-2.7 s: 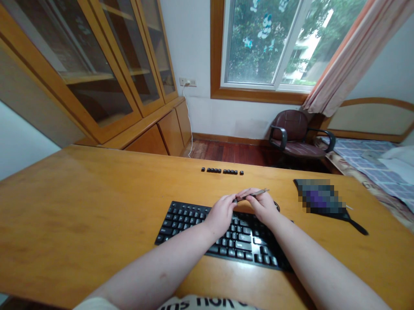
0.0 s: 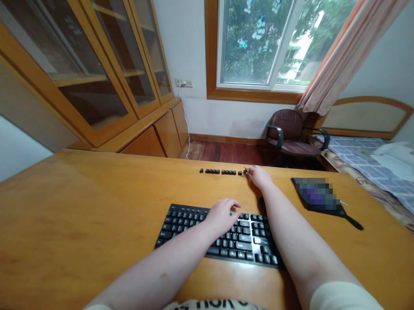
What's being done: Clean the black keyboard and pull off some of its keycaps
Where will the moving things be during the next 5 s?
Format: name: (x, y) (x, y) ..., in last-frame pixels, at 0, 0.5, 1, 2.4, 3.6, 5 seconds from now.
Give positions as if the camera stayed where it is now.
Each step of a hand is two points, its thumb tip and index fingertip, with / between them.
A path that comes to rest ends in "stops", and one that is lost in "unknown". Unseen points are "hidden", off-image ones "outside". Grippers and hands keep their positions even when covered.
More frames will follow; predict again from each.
left hand: (240, 213)/(241, 208) (239, 213)/(241, 209) (239, 213)/(240, 209) (239, 213)/(240, 209) (239, 213)/(240, 209) (244, 223)/(240, 220)
right hand: (246, 172)/(247, 174) (245, 173)/(246, 175) (244, 173)/(246, 175) (244, 174)/(243, 172) (242, 175)/(240, 173) (238, 225)/(238, 222)

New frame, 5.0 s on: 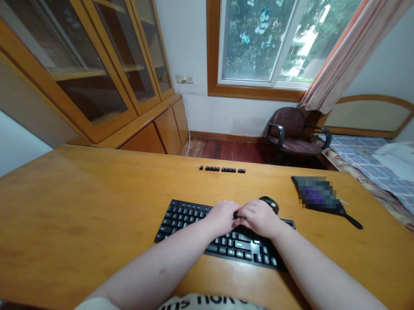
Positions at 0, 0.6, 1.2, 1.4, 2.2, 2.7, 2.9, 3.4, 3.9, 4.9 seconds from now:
wire keycap puller: (241, 215) (256, 197) (251, 199) (250, 196) (253, 197) (253, 196) (257, 191) (251, 202) (250, 201) (253, 164)
black keycap: hidden (244, 206) (236, 204) (235, 207) (240, 208) (238, 207) (237, 205) (236, 203) (238, 202) (248, 169)
left hand: (244, 220)/(240, 218) (243, 215)/(241, 214) (241, 213)/(242, 204) (240, 212)/(240, 195) (242, 214)/(247, 207) (241, 213)/(243, 207) (241, 210)/(239, 204) (237, 207)/(237, 203) (234, 206)/(237, 200) (245, 220)/(246, 214)
right hand: (237, 222)/(238, 219) (257, 192)/(250, 198) (249, 195)/(245, 200) (245, 196)/(243, 201) (246, 196)/(243, 203) (247, 194)/(244, 200) (251, 191)/(247, 193) (241, 204)/(238, 202) (240, 206)/(239, 201) (250, 167)/(249, 166)

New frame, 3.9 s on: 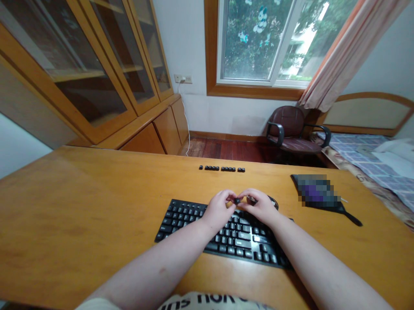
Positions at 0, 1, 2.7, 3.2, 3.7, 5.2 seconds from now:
wire keycap puller: (250, 200) (253, 163) (253, 166) (257, 186) (253, 198) (252, 201)
black keycap: (237, 201) (248, 169) stops
left hand: (234, 205)/(237, 199) (245, 219)/(246, 213) (245, 219)/(246, 212) (247, 224)/(246, 208) (246, 222)/(246, 211) (246, 221)/(246, 213)
right hand: (240, 205)/(238, 200) (249, 166)/(248, 165) (250, 168)/(250, 167) (257, 183)/(254, 183) (250, 200)/(250, 204) (247, 203)/(248, 209)

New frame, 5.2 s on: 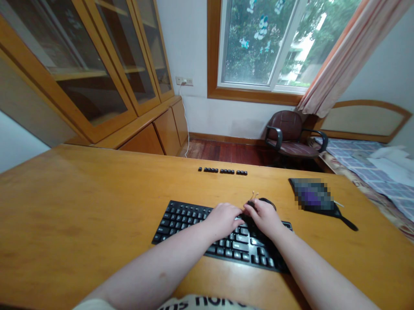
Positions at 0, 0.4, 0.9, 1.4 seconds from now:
black keycap: hidden (246, 211) (239, 208) (236, 208)
left hand: (244, 224)/(244, 215) (245, 222)/(245, 215) (243, 215)/(244, 209) (241, 212)/(243, 205)
right hand: (246, 205)/(246, 211) (251, 197)/(250, 205) (250, 205)/(246, 206) (247, 210)/(243, 210)

